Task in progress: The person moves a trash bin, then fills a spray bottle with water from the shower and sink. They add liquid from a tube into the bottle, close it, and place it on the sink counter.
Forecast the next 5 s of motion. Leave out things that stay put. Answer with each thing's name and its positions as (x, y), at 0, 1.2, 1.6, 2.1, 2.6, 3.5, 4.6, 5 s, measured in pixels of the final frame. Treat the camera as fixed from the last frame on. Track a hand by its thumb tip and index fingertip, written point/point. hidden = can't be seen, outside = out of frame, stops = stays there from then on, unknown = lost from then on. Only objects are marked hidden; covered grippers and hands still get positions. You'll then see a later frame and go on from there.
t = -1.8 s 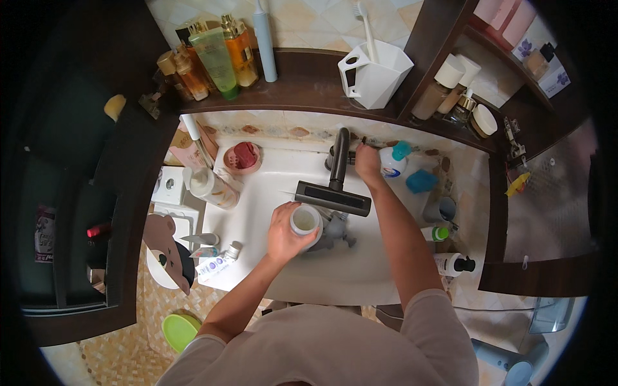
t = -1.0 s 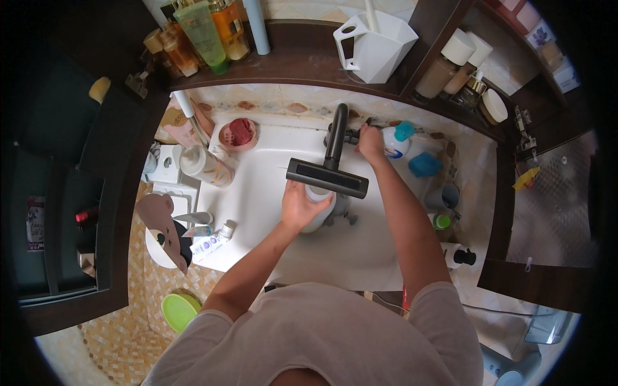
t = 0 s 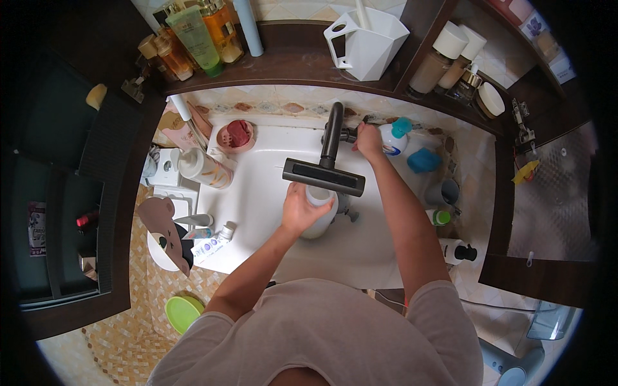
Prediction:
right hand: (359, 120)/(356, 141) (359, 121)/(355, 142) (358, 121)/(359, 133) (361, 119)/(362, 125) stops

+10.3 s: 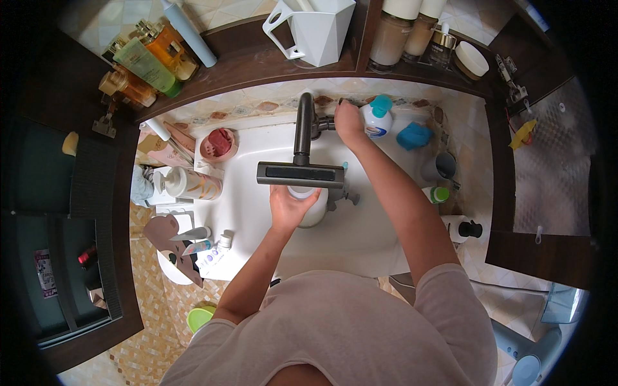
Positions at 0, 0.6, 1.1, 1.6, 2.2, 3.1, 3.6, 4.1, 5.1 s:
translucent white spray bottle body: (308, 207) (308, 206) (308, 206) (278, 214) (242, 269) (257, 283) stops
gray and blue pump sprayer head: (336, 195) (336, 195) (336, 195) (336, 195) (318, 214) (364, 313) (277, 376) (181, 376) (212, 344)
left hand: (317, 189)/(297, 170) (317, 189)/(298, 171) (316, 189)/(297, 171) (278, 219)/(250, 199) (243, 274)/(211, 264) (266, 288)/(235, 277) (269, 287)/(232, 274) (274, 291)/(234, 274) (274, 297)/(229, 277)
right hand: (335, 105)/(341, 109) (337, 105)/(340, 109) (331, 106)/(335, 109) (345, 194)/(347, 187) (341, 210)/(344, 205) (429, 283)/(429, 272) (356, 362)/(365, 343) (190, 370)/(189, 355) (233, 314)/(230, 300)

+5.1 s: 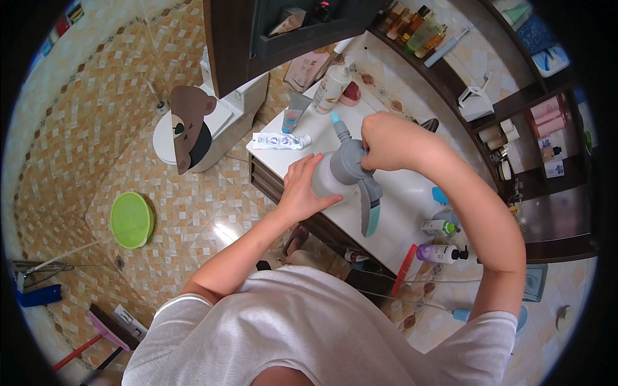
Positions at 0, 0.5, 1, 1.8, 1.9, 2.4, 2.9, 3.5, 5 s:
gray and blue pump sprayer head: (351, 162) (352, 164) (339, 160) (339, 160) (339, 160) (339, 160) (357, 164) (349, 163) (352, 168)
left hand: (337, 200)/(320, 155) (336, 200)/(320, 156) (171, 225)/(162, 224) (29, 279)/(34, 283) (27, 276)/(35, 280) (59, 256)/(57, 256) (275, 212)/(280, 185) (324, 157)/(339, 142) (313, 192)/(318, 167)
right hand: (373, 161)/(379, 151) (359, 160)/(380, 131) (365, 227)/(350, 209) unknown

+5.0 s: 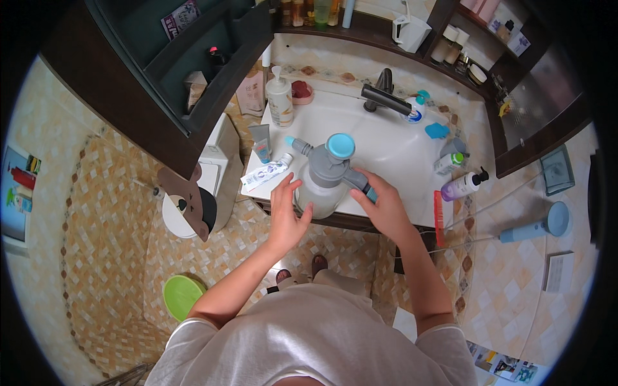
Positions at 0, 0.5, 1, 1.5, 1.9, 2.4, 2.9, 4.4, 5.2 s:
left hand: (309, 204)/(300, 182) (323, 207)/(301, 173) (323, 207)/(302, 174) (323, 208)/(299, 175) (322, 211)/(294, 177) (328, 210)/(294, 177) stops
right hand: (353, 191)/(356, 171) (357, 183)/(355, 162) (357, 189)/(356, 167) (347, 200)/(353, 177) (328, 214)/(347, 184) (345, 177)/(330, 142) (321, 183)/(331, 148) (353, 166)/(320, 174) (330, 189)/(325, 154)

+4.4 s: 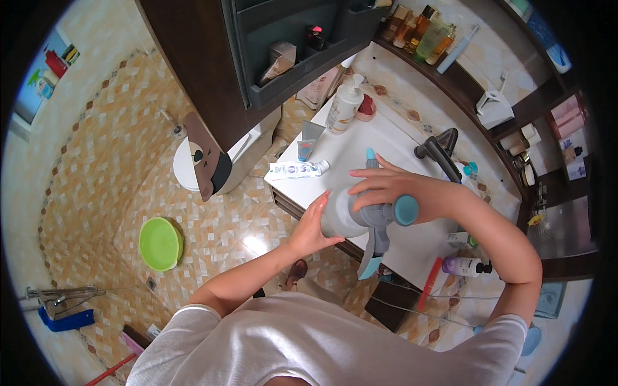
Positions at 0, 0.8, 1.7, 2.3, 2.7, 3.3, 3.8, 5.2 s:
left hand: (341, 238)/(328, 193) (340, 238)/(327, 193) (339, 238)/(326, 193) (339, 238)/(327, 192) (339, 237)/(327, 193) (338, 238)/(325, 192) (341, 238)/(327, 191) (357, 233)/(342, 187)
right hand: (392, 214)/(360, 209) (360, 225)/(369, 187) (380, 224)/(395, 223) (410, 193)/(397, 170) (400, 254)/(403, 220) (421, 214)/(413, 186) (410, 214)/(405, 189) (372, 221)/(387, 177)

